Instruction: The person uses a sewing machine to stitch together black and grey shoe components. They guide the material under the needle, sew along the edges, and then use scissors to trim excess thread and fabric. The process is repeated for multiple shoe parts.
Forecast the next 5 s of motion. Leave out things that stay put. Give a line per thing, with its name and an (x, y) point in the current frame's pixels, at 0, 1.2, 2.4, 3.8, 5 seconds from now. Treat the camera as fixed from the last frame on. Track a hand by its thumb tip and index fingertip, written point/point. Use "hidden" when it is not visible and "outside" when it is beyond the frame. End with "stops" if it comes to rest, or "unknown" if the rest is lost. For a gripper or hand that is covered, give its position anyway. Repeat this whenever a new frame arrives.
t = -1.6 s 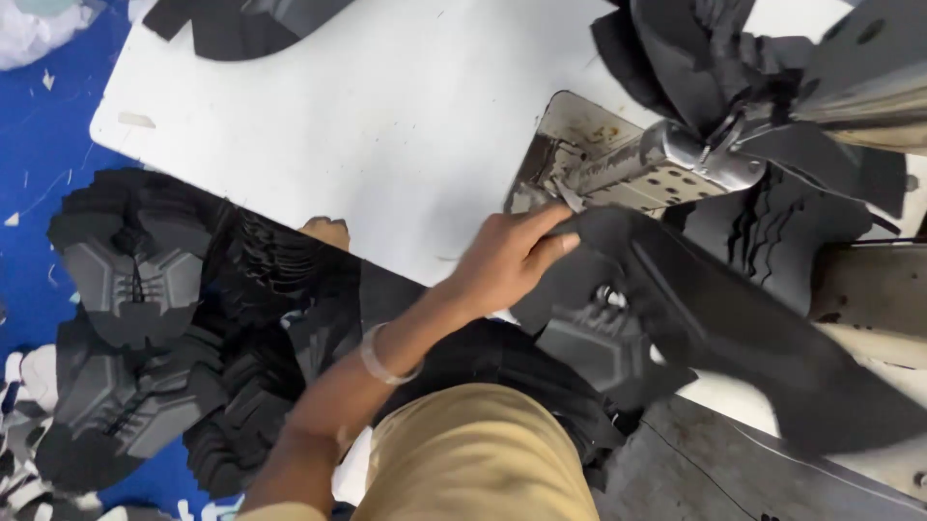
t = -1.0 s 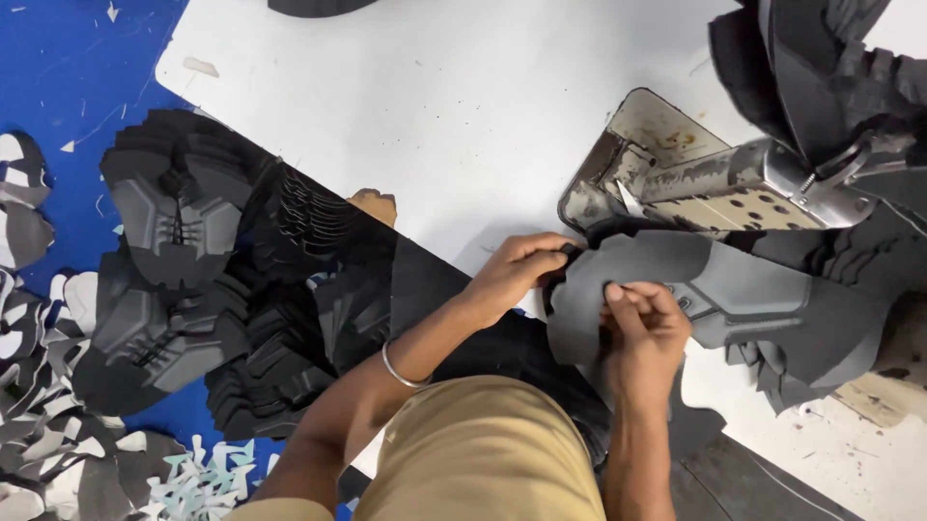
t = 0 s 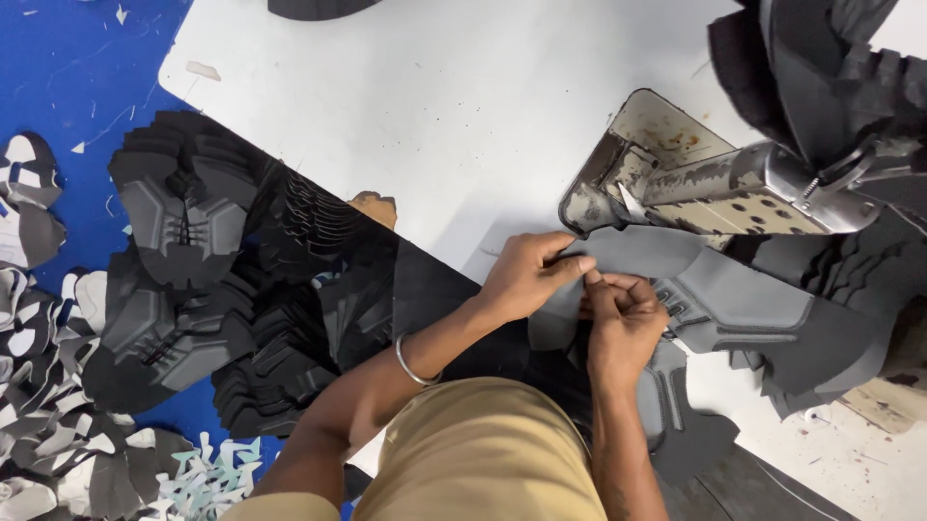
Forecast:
black and grey shoe upper: (702, 318) (760, 462) (730, 475) (754, 480) (786, 317)
grey curved toe cap piece: (608, 258) (638, 351) (659, 375) (656, 390) (640, 254)
left hand: (589, 262)/(554, 265) (595, 366)/(580, 364) (673, 422)/(673, 367) (688, 413)/(666, 388) (719, 246)/(757, 230)
right hand: (596, 273)/(597, 282) (773, 397)/(759, 370) (752, 399)/(757, 382) (769, 425)/(772, 385) (872, 256)/(917, 231)

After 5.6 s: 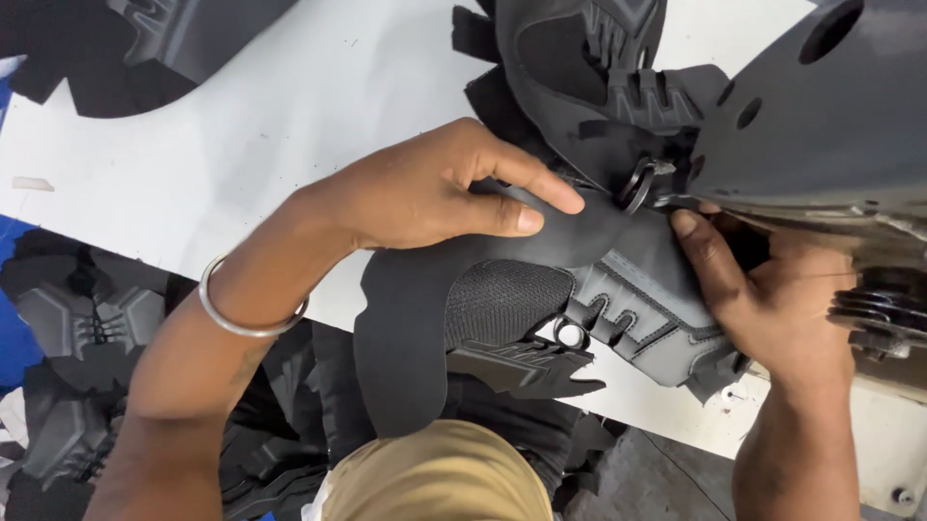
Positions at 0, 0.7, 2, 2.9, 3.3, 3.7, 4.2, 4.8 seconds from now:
black and grey shoe upper: (601, 311) (636, 275) (670, 248) (562, 242) stops
grey curved toe cap piece: (456, 253) (485, 271) (566, 310) (492, 340) stops
black and grey shoe upper: (601, 72) (601, 72) (601, 72) (482, 124) (471, 127) (309, 125) (344, 468) (441, 452)
black-handled scissors: (569, 333) hidden hidden (519, 302) (500, 269) (468, 239) (364, 363) (364, 363)
left hand: (538, 227)/(576, 205) (550, 212)/(578, 173) (570, 237)/(561, 181) (427, 221)/(432, 218) (432, 224)/(425, 226) (280, 280)/(211, 194) outside (383, 470)/(407, 425)
right hand: (686, 220)/(705, 207) (536, 383)/(664, 301) (666, 323)/(717, 268) (482, 358)/(502, 309) (461, 314)/(489, 267) (472, 303)/(494, 255) outside/(442, 425) (487, 388)/(470, 373)

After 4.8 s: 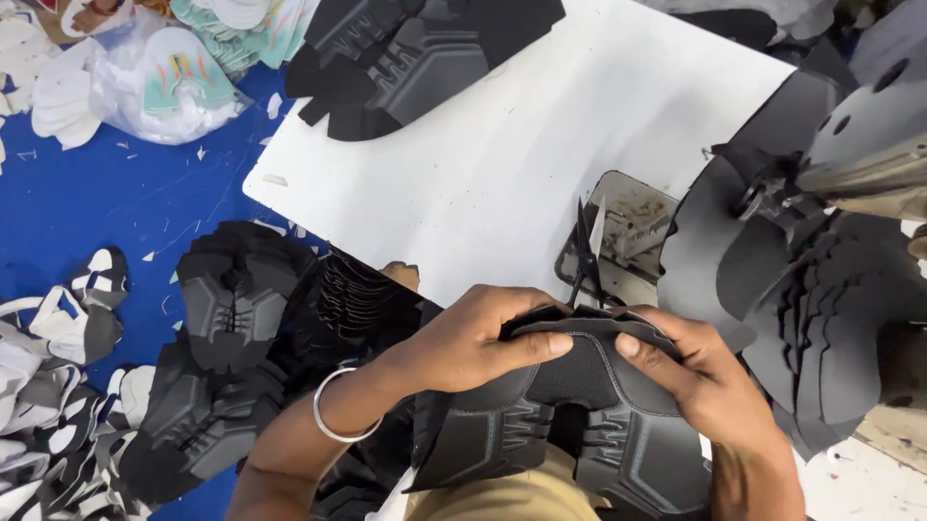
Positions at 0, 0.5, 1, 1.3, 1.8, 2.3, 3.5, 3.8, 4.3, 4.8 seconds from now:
black and grey shoe upper: (568, 398) (563, 421) (562, 425) (561, 421) (566, 410) (570, 401) (564, 376) (559, 374) (551, 364) hidden
left hand: (564, 348)/(568, 341) (558, 370)/(541, 379) (563, 370)/(563, 363) (566, 353)/(584, 341) (570, 317)/(553, 341) (560, 318)/(572, 326) (533, 290)/(528, 313) (551, 285)/(527, 305) (550, 305)/(531, 289) unknown
right hand: (625, 345)/(606, 337) (606, 365)/(584, 350) (611, 363)/(592, 350) (613, 356)/(593, 349) (618, 335)/(596, 338) (613, 325)/(587, 314) (620, 314)/(603, 298) (613, 311)/(601, 286) (565, 332)/(572, 307) (750, 380)/(836, 346)

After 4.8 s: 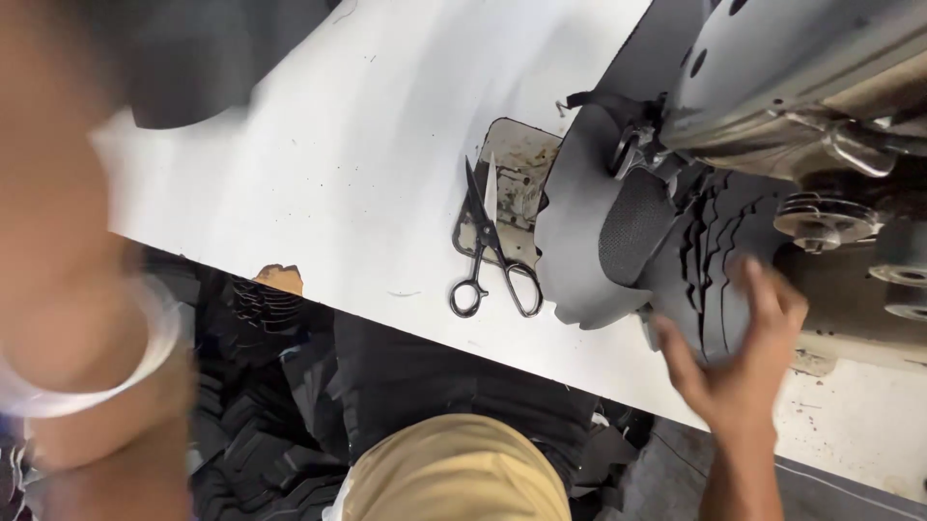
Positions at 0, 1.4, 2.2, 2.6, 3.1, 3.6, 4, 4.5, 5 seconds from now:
black and grey shoe upper: (659, 152) (655, 159) (670, 177) (684, 187) (694, 204) (693, 214) (693, 212) (699, 218) (704, 219)
grey curved toe cap piece: (572, 224) (599, 245) (602, 231) (601, 222) (606, 225) (617, 229) (611, 228) (609, 221) (607, 216)
right hand: (653, 326)/(728, 279) (717, 305)/(653, 220) (716, 275)/(658, 204) (704, 283)/(663, 204) (689, 303)/(664, 207) (689, 313)/(690, 196) (672, 298)/(683, 190) (651, 307)/(676, 194) (634, 301)/(668, 195)

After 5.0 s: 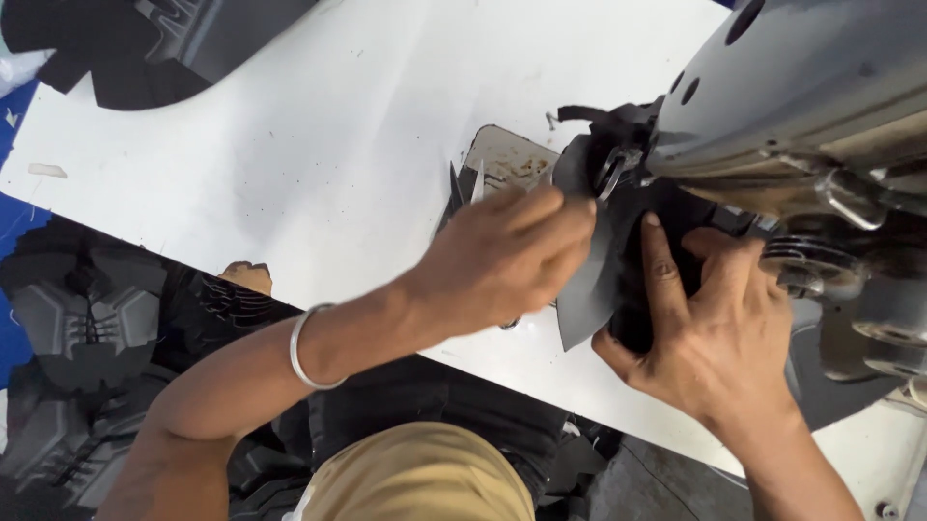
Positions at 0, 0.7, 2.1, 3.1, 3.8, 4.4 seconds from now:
black and grey shoe upper: (688, 246) (700, 249) (689, 294) (676, 302) (642, 281) (631, 280)
grey curved toe cap piece: (587, 232) (588, 227) (562, 215) (562, 166) (565, 156) (571, 145)
left hand: (554, 245)/(560, 237) (557, 242)/(564, 234) (538, 219)/(550, 204) (516, 217)/(534, 206) (535, 215)/(505, 231) (533, 209)/(521, 178)
right hand: (611, 323)/(653, 215) (577, 325)/(648, 219) (508, 307)/(636, 222) (508, 287)/(634, 212) (597, 299)/(632, 256) (603, 298)/(635, 255)

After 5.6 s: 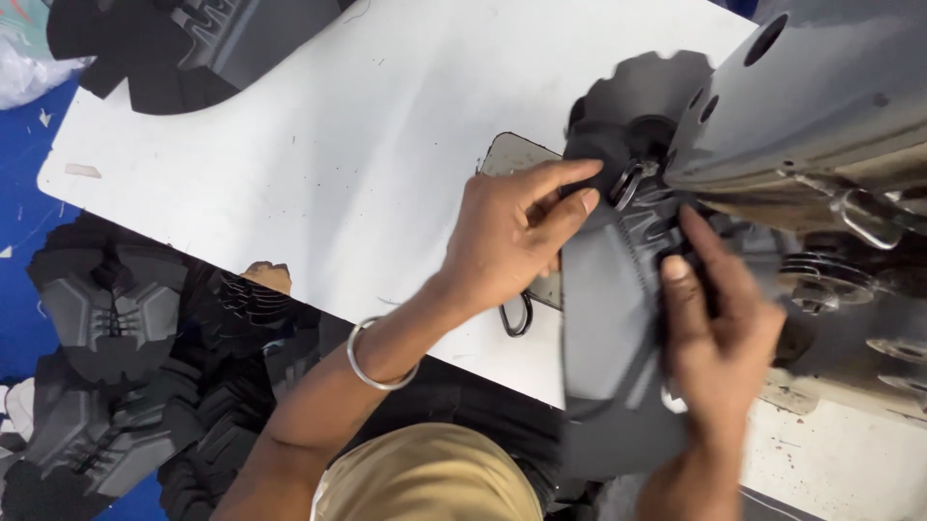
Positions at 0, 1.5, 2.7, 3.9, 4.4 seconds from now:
black and grey shoe upper: (652, 253) (572, 106) (581, 111) (578, 208) (578, 208)
grey curved toe cap piece: (630, 94) (483, 49) (455, 58) (505, 124) (505, 124)
black and grey shoe upper: (210, 41) (210, 41) (210, 41) (268, 37) (19, 143)
left hand: (594, 204)/(602, 171) (540, 95)/(513, 13) (496, 71)/outside (161, 85)/(90, 94) outside
right hand: (672, 261)/(693, 218) (720, 348)/(771, 339) (514, 342)/(538, 316) unknown

